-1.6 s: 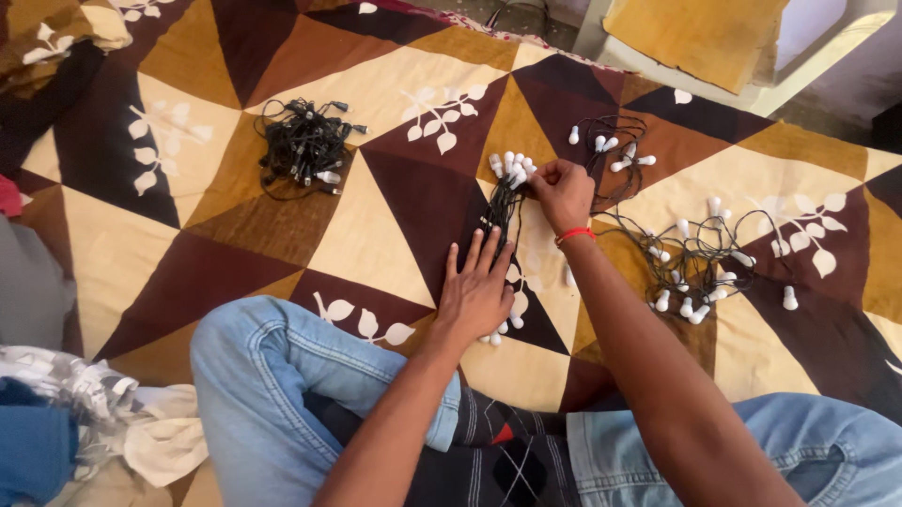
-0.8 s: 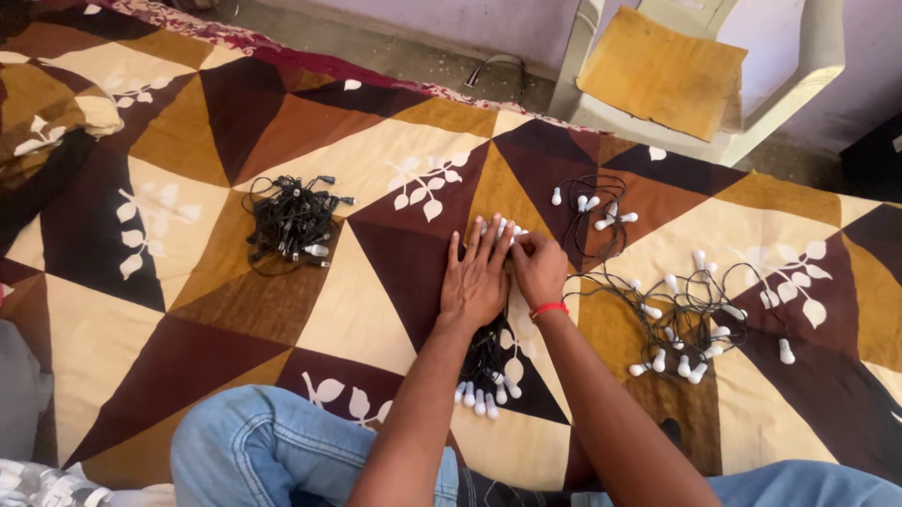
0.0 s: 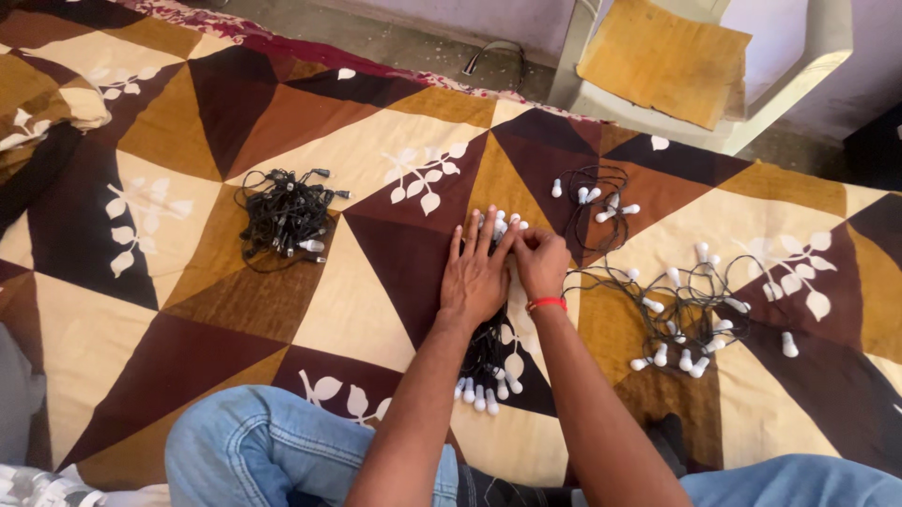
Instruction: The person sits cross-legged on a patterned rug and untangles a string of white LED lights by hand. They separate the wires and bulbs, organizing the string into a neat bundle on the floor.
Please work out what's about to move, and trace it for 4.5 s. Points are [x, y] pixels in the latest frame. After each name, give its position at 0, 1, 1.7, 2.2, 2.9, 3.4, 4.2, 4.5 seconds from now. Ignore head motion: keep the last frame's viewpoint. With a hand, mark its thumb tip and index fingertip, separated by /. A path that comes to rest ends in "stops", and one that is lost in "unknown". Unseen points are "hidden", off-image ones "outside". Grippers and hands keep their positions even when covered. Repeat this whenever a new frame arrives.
string of white LED bulbs on black wire: [493, 313] [498, 315] [500, 317] [501, 316] [491, 320] [492, 324] [495, 291] [493, 291]
left hand: [505, 265]/[516, 217] [513, 263]/[514, 224] [528, 279]/[515, 224] [525, 277]/[515, 225] [515, 277]/[509, 225] [507, 270]/[520, 226] [505, 353]/[502, 300] [507, 360]/[511, 304]
right hand: [517, 235]/[522, 235] [530, 286]/[540, 289] [597, 293]/[583, 291] [600, 318]/[604, 319] [523, 365]/[519, 360] [516, 379]/[516, 375] [526, 318]/[531, 315] [524, 260]/[541, 252]

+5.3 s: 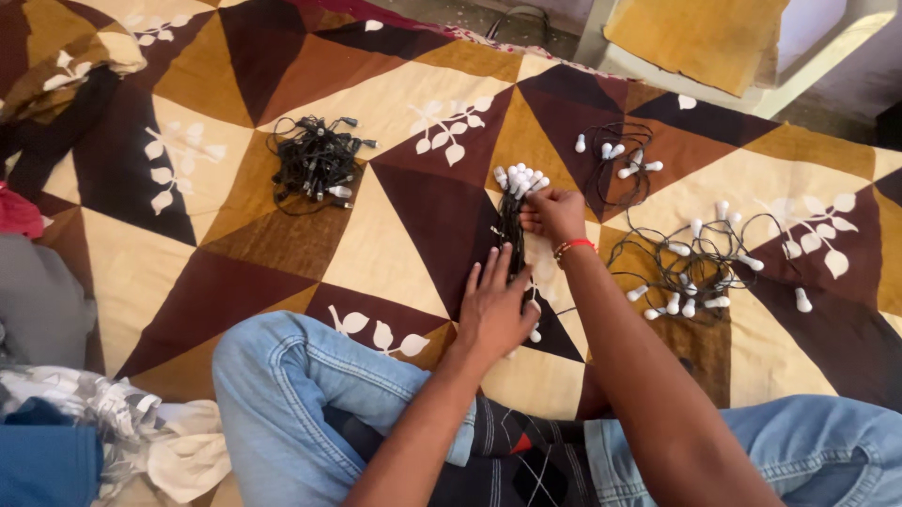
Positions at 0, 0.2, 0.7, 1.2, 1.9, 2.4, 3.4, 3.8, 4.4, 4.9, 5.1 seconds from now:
string of white LED bulbs on black wire: [513, 239] [515, 250] [522, 252] [516, 250] [514, 250] [500, 251] [505, 253] [506, 262] [510, 262] stops
left hand: [527, 304]/[525, 260] [519, 251]/[492, 206] [515, 247]/[496, 204] [511, 251]/[510, 208] [511, 253]/[512, 215] [479, 198]/[508, 186] [516, 247]/[515, 233] [517, 249]/[516, 232] [519, 247]/[517, 232] [518, 227]/[535, 190] [515, 222]/[543, 184]
right hand: [533, 194]/[532, 201] [541, 189]/[532, 203] [506, 200]/[527, 205] [502, 190]/[516, 195] [504, 200]/[517, 207] [544, 246]/[541, 250] [515, 274]/[527, 271] [479, 291]/[520, 270] [509, 303]/[517, 266] [505, 310]/[520, 266] [498, 320]/[515, 271]

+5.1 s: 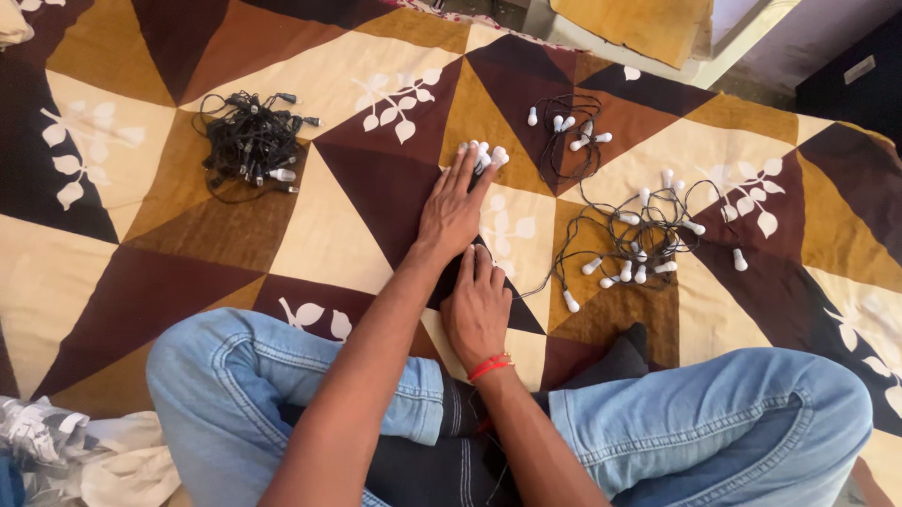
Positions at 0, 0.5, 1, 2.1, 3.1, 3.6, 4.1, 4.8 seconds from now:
left hand: [468, 196]/[494, 156] [470, 176]/[501, 135] [487, 159]/[496, 123] [460, 149]/[445, 102] [470, 198]/[489, 165] [473, 196]/[489, 153] [454, 199]/[463, 162] [475, 202]/[473, 152]
right hand: [458, 297]/[472, 246] [462, 290]/[468, 249] [462, 294]/[466, 251] [449, 300]/[464, 249] [461, 302]/[461, 259] [458, 303]/[459, 262] [506, 250]/[501, 253] [505, 241]/[497, 246]

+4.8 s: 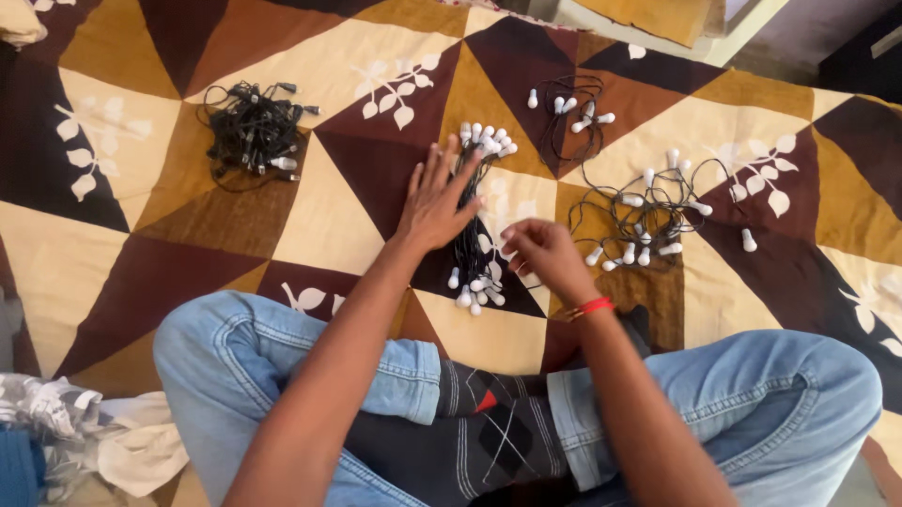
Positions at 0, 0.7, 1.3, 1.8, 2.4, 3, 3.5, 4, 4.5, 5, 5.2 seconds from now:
left hand: [480, 200]/[476, 150] [486, 282]/[485, 274] [489, 292]/[489, 283] [491, 285]/[484, 279] [486, 285]/[479, 281] [480, 284]/[476, 280] stops
right hand: [509, 239]/[502, 244] [504, 307]/[502, 296] [503, 288]/[503, 287] [497, 278]/[500, 273] [522, 239]/[512, 234] [587, 224]/[591, 219] [609, 236]/[613, 230] [596, 223]/[589, 207] [534, 255]/[534, 252] [597, 213]/[590, 211] [608, 198]/[609, 196]

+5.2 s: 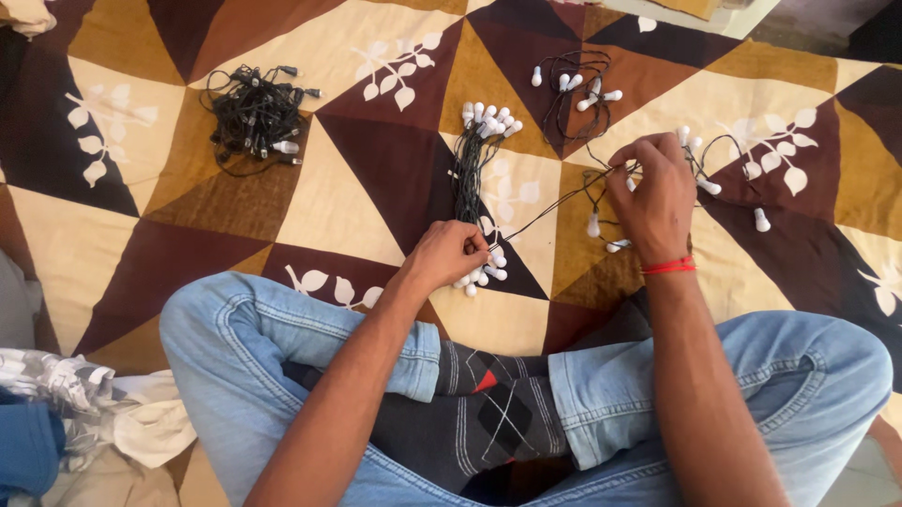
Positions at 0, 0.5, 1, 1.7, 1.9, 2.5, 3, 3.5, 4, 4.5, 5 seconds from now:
left hand: [485, 255]/[481, 252] [485, 256]/[481, 255] [485, 256]/[481, 254] [483, 257]/[479, 254] [482, 255]/[480, 253] [485, 258]/[481, 255] [485, 258]/[480, 255] [487, 258]/[484, 213] [483, 261]/[493, 240] [466, 178]/[457, 141] [486, 156]/[500, 101]
right hand: [619, 167]/[620, 165] [653, 169]/[653, 162] [733, 184]/[720, 161] [566, 264]/[556, 257] [548, 277]/[547, 276] [611, 194]/[622, 210] [620, 172]/[622, 167] [568, 119]/[571, 119] [507, 130]/[512, 131] [502, 135]/[507, 135] [497, 138]/[499, 138]

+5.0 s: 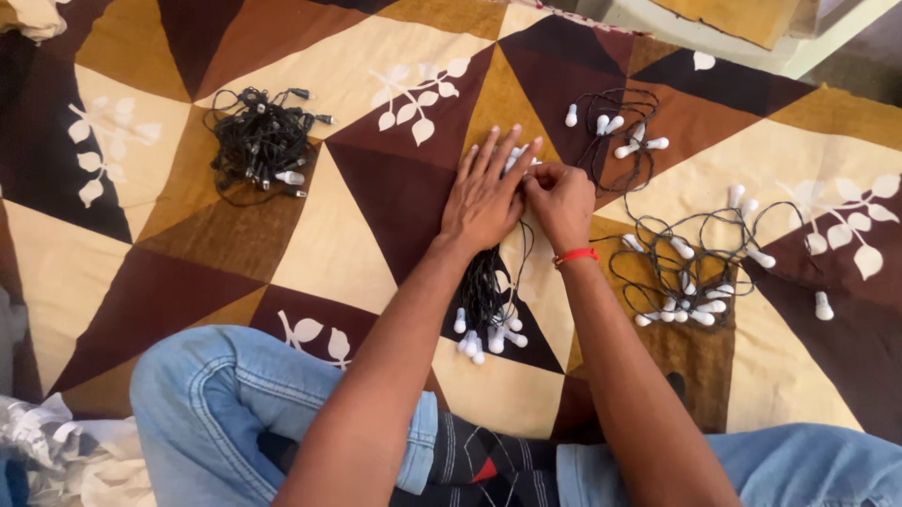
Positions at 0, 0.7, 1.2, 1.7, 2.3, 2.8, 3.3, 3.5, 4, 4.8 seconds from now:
left hand: [517, 197]/[537, 141] [515, 191]/[513, 121] [522, 174]/[498, 115] [518, 175]/[505, 117] [513, 179]/[504, 118] [509, 178]/[503, 120] [510, 180]/[506, 122] [509, 178]/[505, 121] [510, 177]/[504, 120] [493, 245]/[504, 216]
right hand: [530, 178]/[533, 175] [527, 183]/[538, 178] [528, 188]/[535, 172] [523, 191]/[536, 179] [516, 220]/[522, 220] [518, 239]/[511, 231] [511, 241]/[510, 240] [512, 241]/[510, 237] [504, 251]/[502, 247] [607, 223]/[580, 217]

